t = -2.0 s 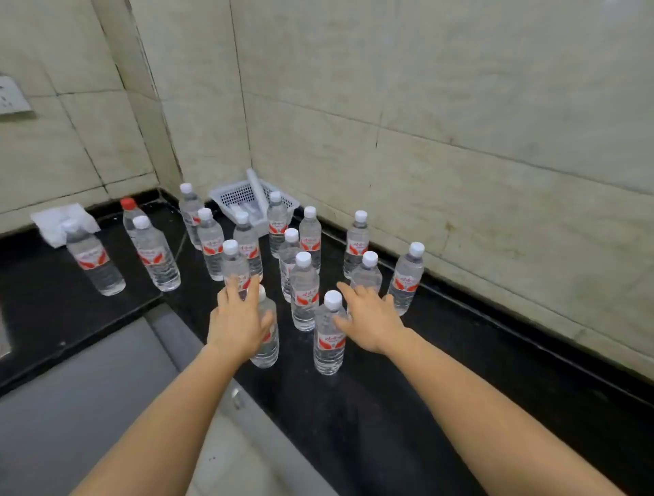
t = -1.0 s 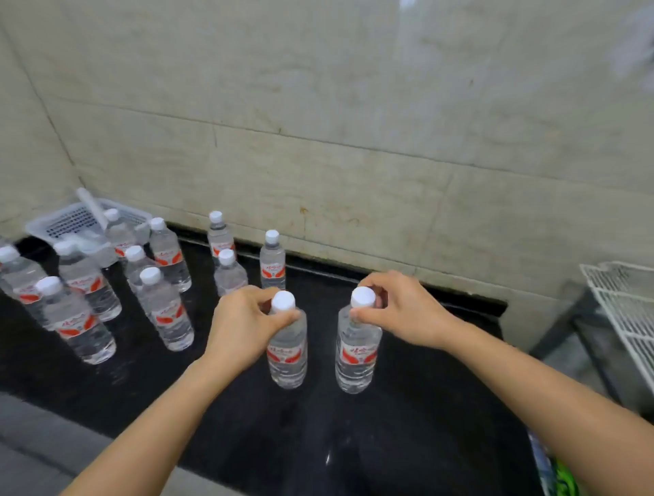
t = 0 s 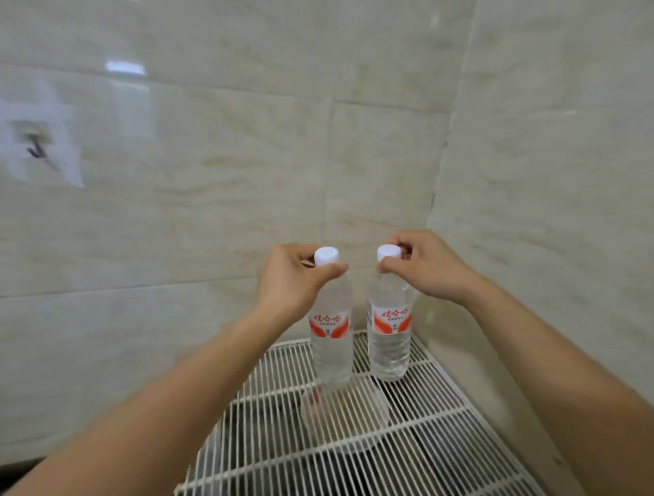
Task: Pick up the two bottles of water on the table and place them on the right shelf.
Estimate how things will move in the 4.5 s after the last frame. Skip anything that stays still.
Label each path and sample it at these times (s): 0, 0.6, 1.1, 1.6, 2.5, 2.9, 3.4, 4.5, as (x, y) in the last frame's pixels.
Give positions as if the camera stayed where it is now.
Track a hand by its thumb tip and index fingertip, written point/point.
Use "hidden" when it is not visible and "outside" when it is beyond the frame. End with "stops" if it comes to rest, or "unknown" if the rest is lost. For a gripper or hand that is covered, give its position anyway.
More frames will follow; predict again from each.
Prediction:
white-capped water bottle with red label: (331, 319) (369, 310) (372, 312) (377, 314) stops
white-capped water bottle with red label: (389, 315) (415, 297) (415, 301) (416, 310) stops
left hand: (347, 263)/(337, 257) (393, 255)/(382, 257) (394, 259)/(381, 255) (340, 272)/(327, 268) unknown
right hand: (376, 266)/(384, 265) (406, 260)/(418, 265) (411, 265)/(415, 269) (371, 249)/(373, 232) outside outside outside unknown

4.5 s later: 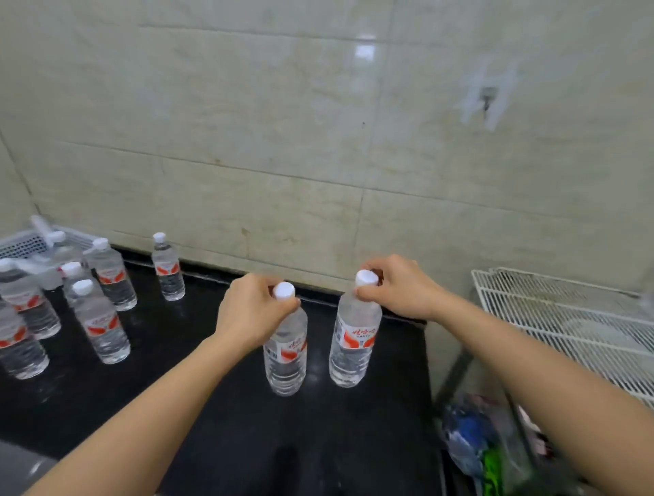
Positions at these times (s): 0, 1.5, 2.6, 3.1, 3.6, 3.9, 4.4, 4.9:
white-capped water bottle with red label: (285, 342) (624, 255) (617, 258) stops
white-capped water bottle with red label: (355, 331) outside stops
left hand: (298, 299)/(285, 306) outside outside/(653, 207) (634, 216)/(612, 205) (399, 288)/(382, 272) (201, 365)/(188, 343) (2, 394)/(2, 377) outside
right hand: (355, 290)/(369, 292) outside outside outside (429, 283)/(425, 263) (275, 338)/(281, 314) (97, 358)/(112, 333) (65, 294)/(81, 273)

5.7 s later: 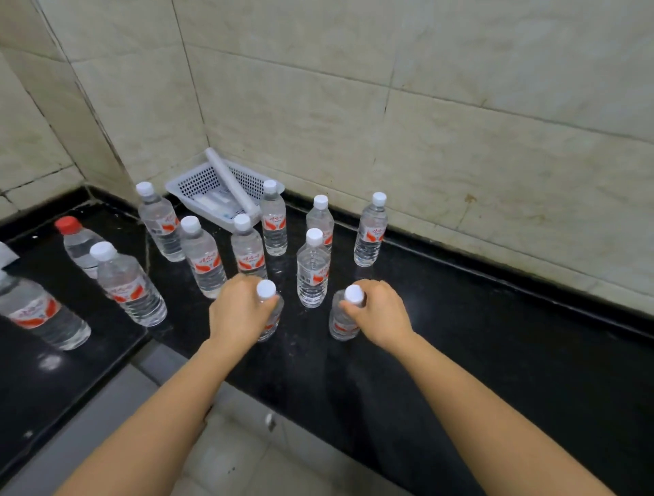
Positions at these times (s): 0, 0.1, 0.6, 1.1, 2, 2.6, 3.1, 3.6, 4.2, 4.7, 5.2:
white-capped water bottle with red label: (267, 312) (281, 313) (481, 408) outside outside outside outside outside stops
white-capped water bottle with red label: (346, 314) (353, 317) (586, 447) outside outside outside outside outside stops
left hand: (274, 293)/(264, 294) (291, 304)/(281, 304) (566, 418)/(561, 411) unknown
right hand: (342, 300)/(349, 295) (358, 306)/(364, 302) (649, 439)/(652, 436) unknown

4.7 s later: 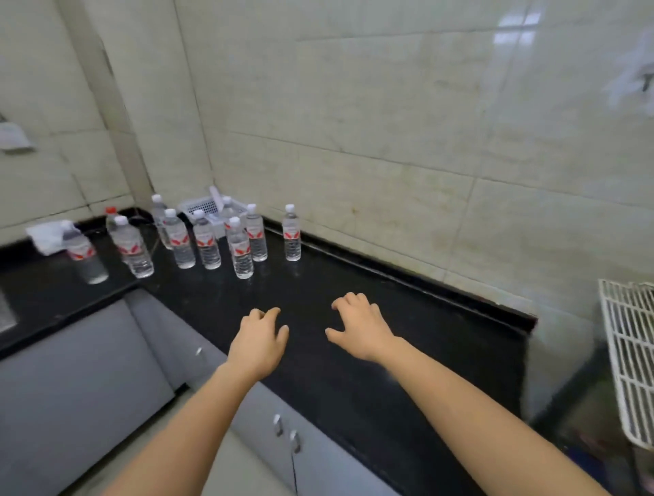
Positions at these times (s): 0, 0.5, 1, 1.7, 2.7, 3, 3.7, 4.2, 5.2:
white-capped water bottle with red label: (240, 248) (240, 248) (240, 248) (246, 248) (319, 288) (407, 309) outside outside outside
white-capped water bottle with red label: (291, 233) (291, 233) (291, 233) (288, 235) (358, 302) (473, 320) outside outside outside
left hand: (286, 322)/(275, 304) (247, 271)/(241, 260) (238, 228)/(228, 217) (240, 239)/(235, 228) (324, 260)/(326, 245) (429, 259)/(427, 238) outside outside outside
right hand: (326, 326)/(333, 303) (275, 272)/(283, 258) (275, 234)/(284, 225) (282, 212)/(290, 210) (356, 271)/(361, 270) (476, 271)/(492, 281) outside outside outside

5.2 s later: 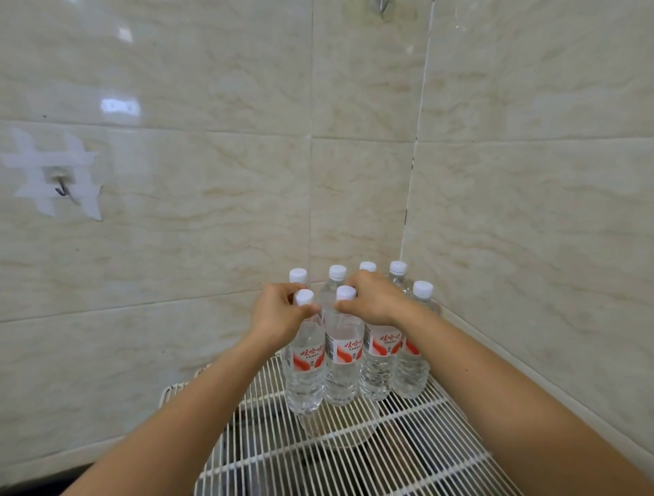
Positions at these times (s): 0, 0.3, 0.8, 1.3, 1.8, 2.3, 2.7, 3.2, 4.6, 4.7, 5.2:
left hand: (320, 304)/(315, 303) (321, 307)/(317, 298) (252, 342)/(239, 329) outside unknown
right hand: (337, 304)/(353, 303) (335, 309)/(346, 303) (281, 324)/(282, 303) outside unknown

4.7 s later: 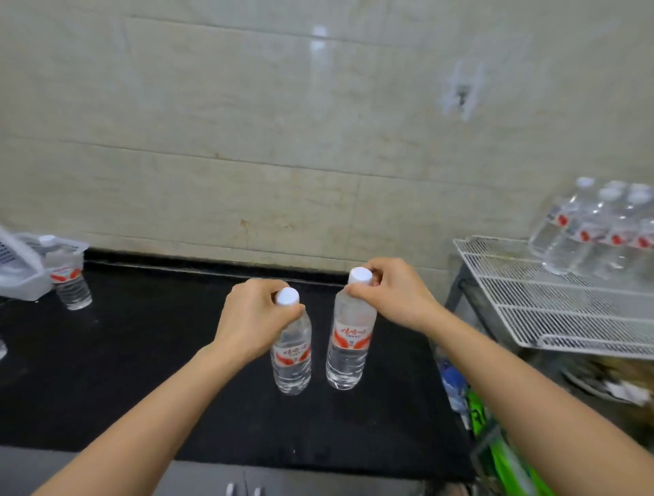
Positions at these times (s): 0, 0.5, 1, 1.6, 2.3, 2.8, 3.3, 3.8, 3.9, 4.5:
white-capped water bottle with red label: (291, 344) (565, 310) outside outside outside outside outside hidden hidden hidden
white-capped water bottle with red label: (352, 330) outside outside outside outside outside outside hidden hidden hidden
left hand: (300, 305)/(289, 312) (611, 255)/(582, 257) outside outside outside outside (589, 278)/(567, 278) (305, 353)/(285, 337) (236, 379)/(216, 361) outside
right hand: (347, 288)/(359, 292) outside outside outside outside outside (606, 279)/(598, 261) (355, 333)/(353, 305) (296, 348)/(297, 318) (45, 360)/(59, 328)

